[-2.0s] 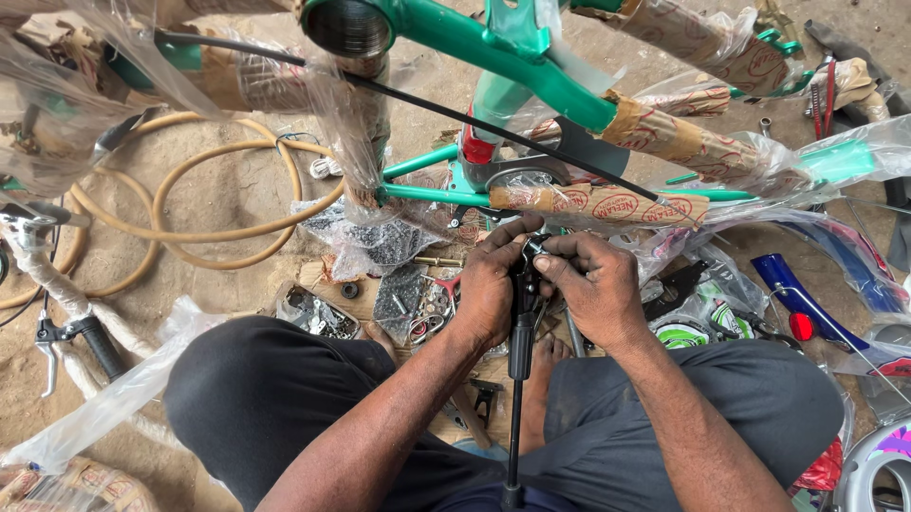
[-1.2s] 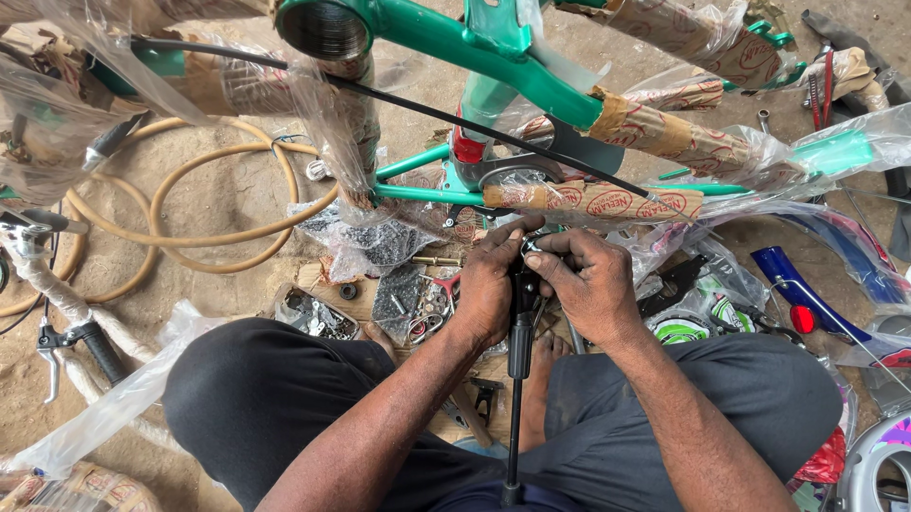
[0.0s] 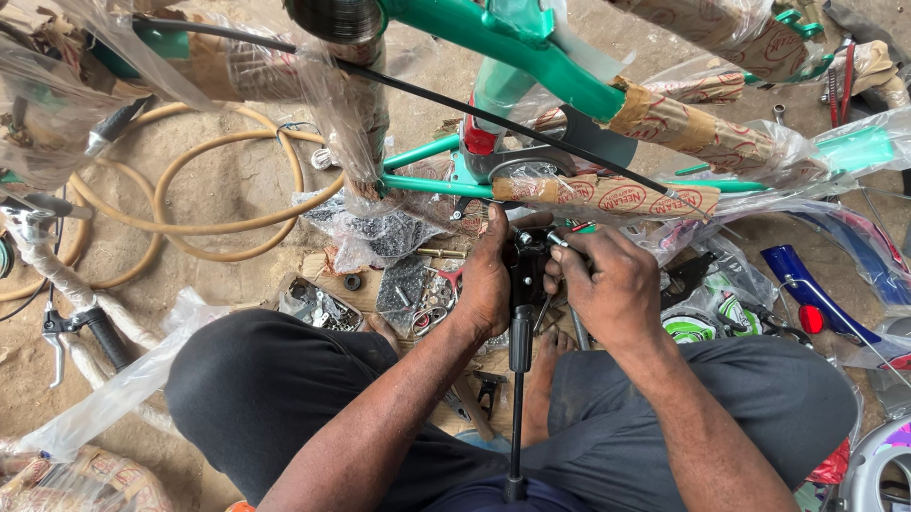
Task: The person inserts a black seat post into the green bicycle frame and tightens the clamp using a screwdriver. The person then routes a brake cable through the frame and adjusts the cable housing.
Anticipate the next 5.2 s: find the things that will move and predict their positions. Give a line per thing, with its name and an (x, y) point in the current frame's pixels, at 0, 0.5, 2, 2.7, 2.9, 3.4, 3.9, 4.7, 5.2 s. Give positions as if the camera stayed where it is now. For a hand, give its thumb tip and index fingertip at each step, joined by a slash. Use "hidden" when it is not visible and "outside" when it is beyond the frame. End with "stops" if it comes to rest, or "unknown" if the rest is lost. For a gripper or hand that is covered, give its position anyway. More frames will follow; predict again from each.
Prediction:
black kickstand: (521, 340) (488, 323) (545, 383) (544, 384) (548, 379) (555, 387) (548, 381) (561, 385) (703, 479)
small silver nut: (557, 240) (533, 238) hidden hidden hidden hidden hidden hidden hidden
small silver nut: (525, 238) (491, 241) (552, 291) (538, 289) (542, 285) (554, 294) (544, 283) hidden hidden
left hand: (488, 203)/(553, 219) (470, 215)/(523, 232) (535, 267)/(578, 274) (579, 296)/(556, 268) (580, 293)/(552, 263) (590, 298)/(563, 264) (582, 285)/(552, 255) (606, 285)/(594, 277) (698, 349)/(698, 367)
right hand: (557, 246)/(566, 238) (536, 246)/(543, 235) (595, 259)/(583, 273) (529, 334)/(529, 323) (537, 320)/(544, 304) (521, 322)/(530, 302) (522, 329)/(527, 318) (546, 369)/(545, 348) outside

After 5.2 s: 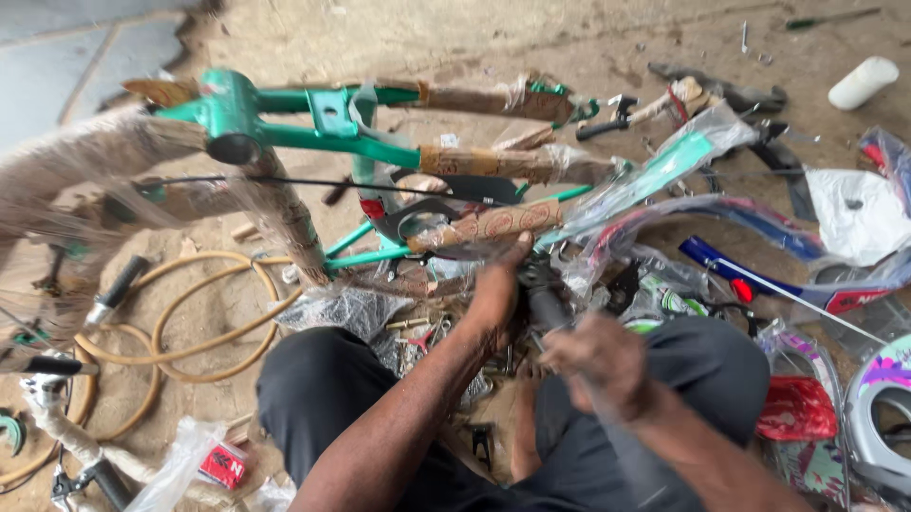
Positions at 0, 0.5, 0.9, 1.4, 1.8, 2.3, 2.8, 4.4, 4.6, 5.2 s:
black kickstand: (552, 316) (607, 66) outside (544, 24) (520, 26) (308, 171) (191, 266) (216, 251) (210, 252) (303, 131)
left hand: (525, 234)/(543, 256) (587, 141)/(572, 61) (569, 68)/(539, 69) (551, 95)/(531, 95) (544, 87)/(511, 102) (397, 123)/(373, 67) (257, 210)/(259, 167) (276, 214)/(279, 178) (272, 214)/(273, 178) (387, 130)/(386, 94)
right hand: (545, 351)/(545, 343) outside/(619, 8) outside outside outside (401, 119)/(401, 120) (303, 209)/(305, 189) (318, 162)/(333, 181) (306, 172)/(327, 174) unknown

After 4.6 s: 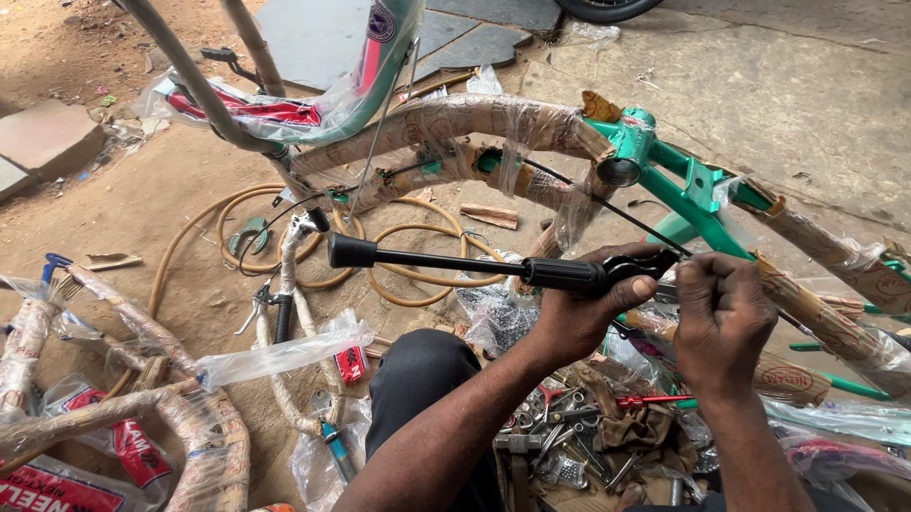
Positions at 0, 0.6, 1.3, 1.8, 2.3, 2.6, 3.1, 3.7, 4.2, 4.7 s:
black kickstand: (561, 274) (725, 235) outside outside outside outside outside outside stops
left hand: (652, 289)/(655, 251) (853, 300)/(848, 254) outside outside outside outside outside outside outside outside

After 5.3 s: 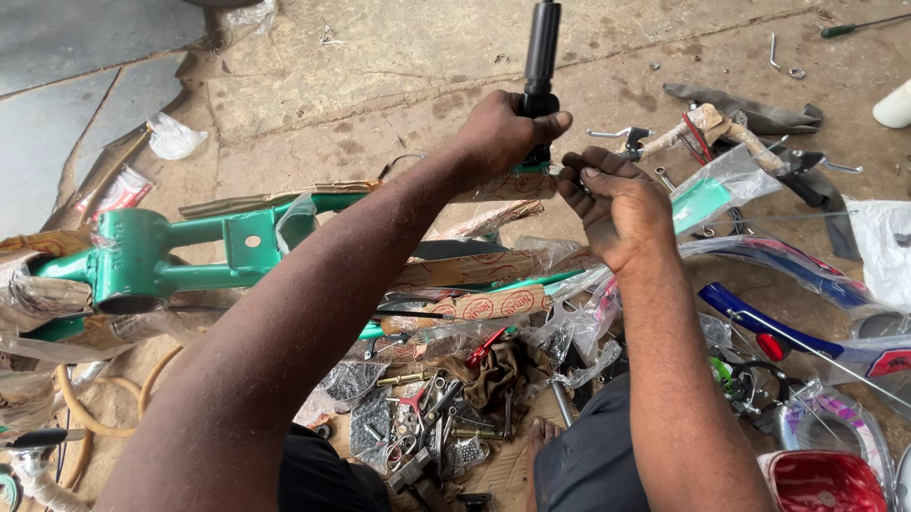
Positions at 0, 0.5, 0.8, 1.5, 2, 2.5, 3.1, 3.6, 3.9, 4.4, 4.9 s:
black kickstand: (542, 43) (531, 46) (531, 52) (529, 51) (527, 56) (524, 65) (524, 63) (523, 63) (523, 50) stops
small silver nut: (589, 186) (576, 189) (581, 188) (592, 186) (600, 184) (564, 178) (547, 174) hidden hidden hidden hidden
right hand: (589, 170)/(586, 155) (587, 168)/(582, 160) (558, 175)/(559, 169) (544, 175)/(546, 179) (600, 179)/(598, 165) (574, 178)/(564, 170) (548, 183)/(552, 174) (534, 188)/(546, 185) (540, 176)/(541, 189) (540, 177)/(544, 185) (544, 186)/(545, 185)

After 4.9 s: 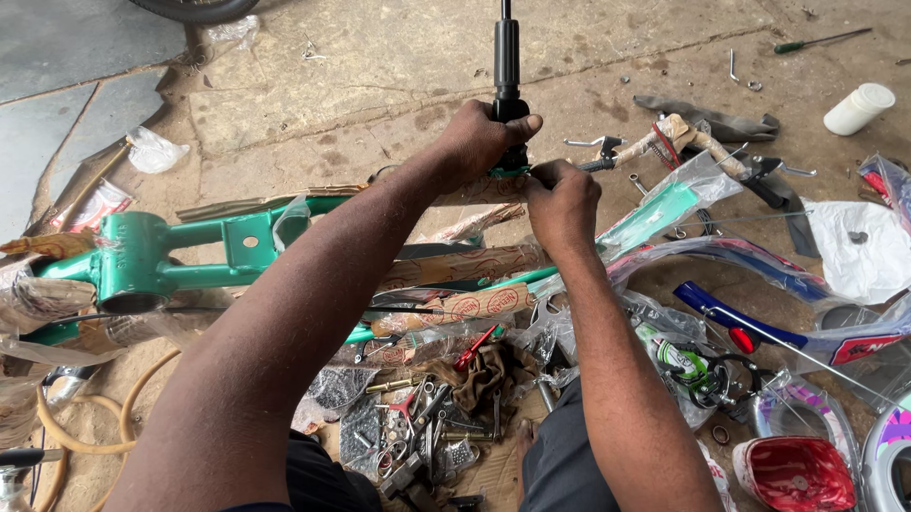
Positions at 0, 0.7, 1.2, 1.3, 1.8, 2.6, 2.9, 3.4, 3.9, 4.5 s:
black kickstand: (507, 54) (512, 55) (512, 56) (513, 55) (512, 61) (509, 63) (505, 62) (496, 62) (492, 128) (492, 128)
left hand: (538, 121)/(521, 142) (542, 124)/(524, 146) (542, 122)/(526, 144) (543, 122)/(525, 145) (543, 122)/(524, 146) (540, 123)/(523, 145) (536, 125)/(519, 148) (533, 140)/(516, 147) (483, 300)/(513, 319) (385, 333)/(477, 325)
right hand: (530, 180)/(532, 180) (533, 182)/(533, 181) (528, 187)/(526, 205) (539, 186)/(535, 194) (540, 189)/(543, 183) (535, 165)/(540, 183) (530, 180)/(538, 186) (560, 198)/(573, 200) (546, 318)/(528, 319) (467, 386)/(453, 375)

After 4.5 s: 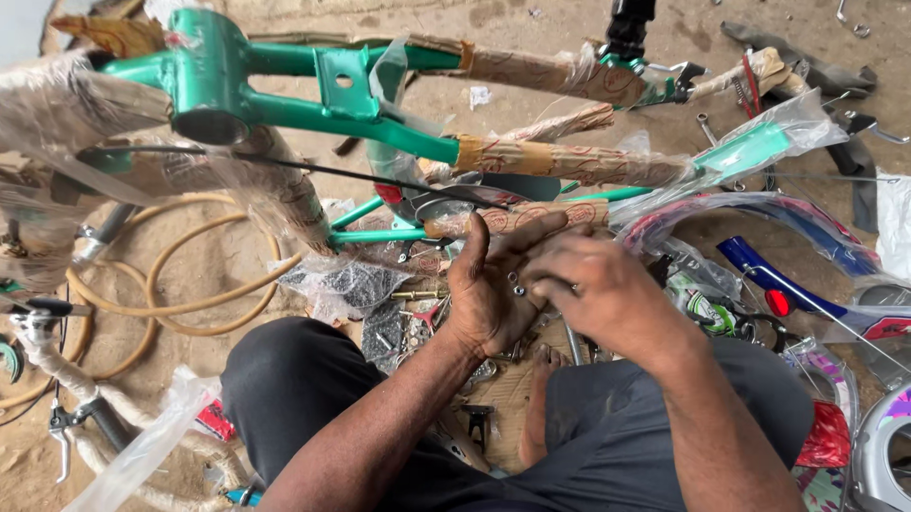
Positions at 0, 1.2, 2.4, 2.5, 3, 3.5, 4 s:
black kickstand: (631, 14) (631, 14) (630, 30) (630, 31) outside outside hidden
small silver nut: (518, 290) (674, 117) (610, 60) hidden hidden hidden hidden
left hand: (464, 216)/(560, 225) (640, 108)/(655, 86) (604, 89)/(579, 75) (615, 72)/(588, 62) (649, 22)/(607, 42) (678, 14)/(647, 37) (654, 50)/(626, 56)
right hand: (543, 285)/(530, 271) (660, 134)/(666, 111) (617, 73)/(623, 60) (614, 71)/(622, 63) (609, 68)/(617, 70) (607, 60)/(617, 73) (606, 67)/(626, 67)

